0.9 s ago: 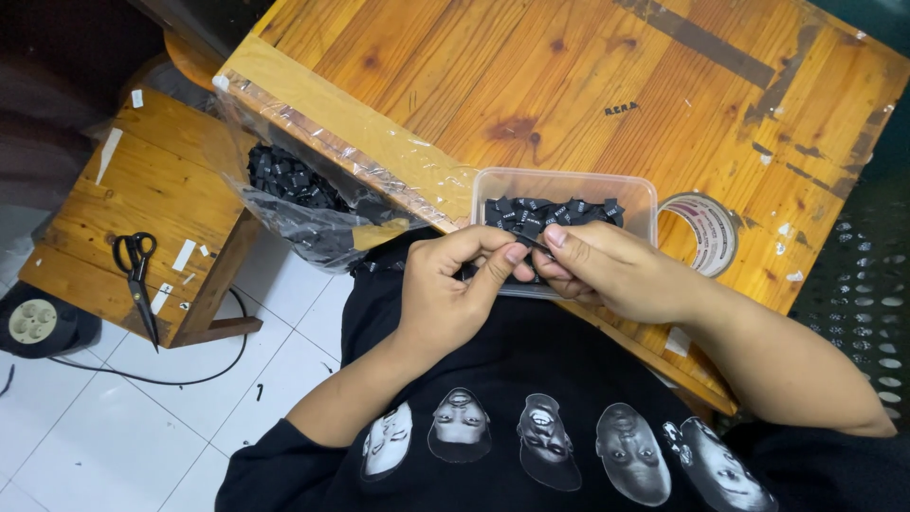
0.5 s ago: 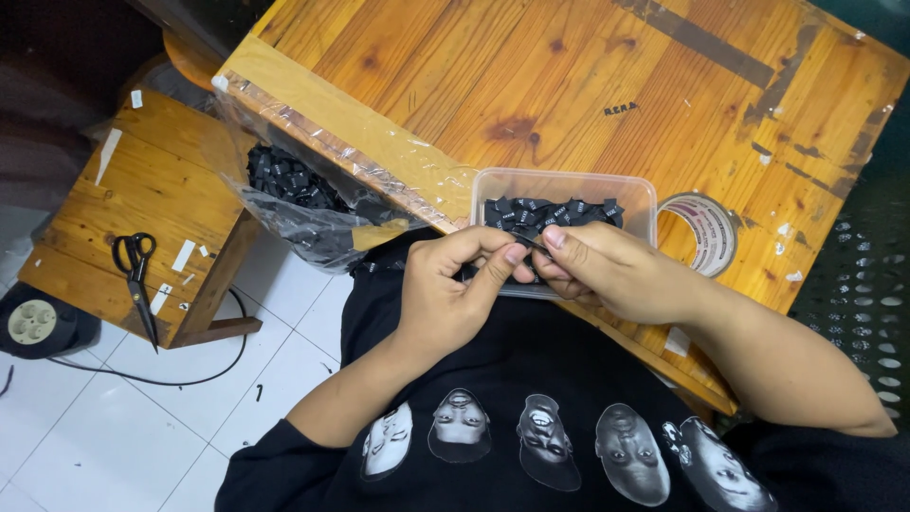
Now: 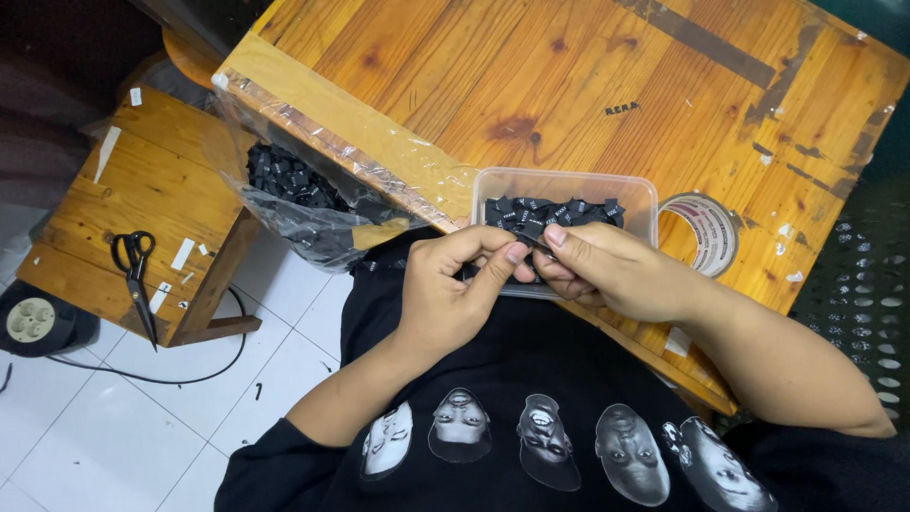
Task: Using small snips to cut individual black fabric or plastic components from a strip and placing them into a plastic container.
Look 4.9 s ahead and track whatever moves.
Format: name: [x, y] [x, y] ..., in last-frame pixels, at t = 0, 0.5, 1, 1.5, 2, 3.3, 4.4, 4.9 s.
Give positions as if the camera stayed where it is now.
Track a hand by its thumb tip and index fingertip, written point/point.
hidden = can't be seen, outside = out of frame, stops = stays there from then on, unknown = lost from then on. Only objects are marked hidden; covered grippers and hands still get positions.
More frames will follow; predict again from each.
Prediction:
small black thread snips: [542, 249] [542, 249] [542, 249] [541, 248] [540, 249] [604, 203] [543, 247] [541, 249]
left hand: [523, 239]/[530, 262] [523, 239]/[530, 262] [522, 239]/[530, 262] [521, 238]/[528, 262] [521, 238]/[529, 261] [535, 260]/[542, 267] [533, 246]/[539, 259] [527, 243]/[533, 257]
right hand: [544, 222]/[572, 289] [541, 222]/[570, 287] [544, 219]/[571, 287] [542, 221]/[568, 284] [540, 223]/[567, 285] [547, 228]/[546, 218] [551, 222]/[554, 287] [542, 221]/[559, 287]

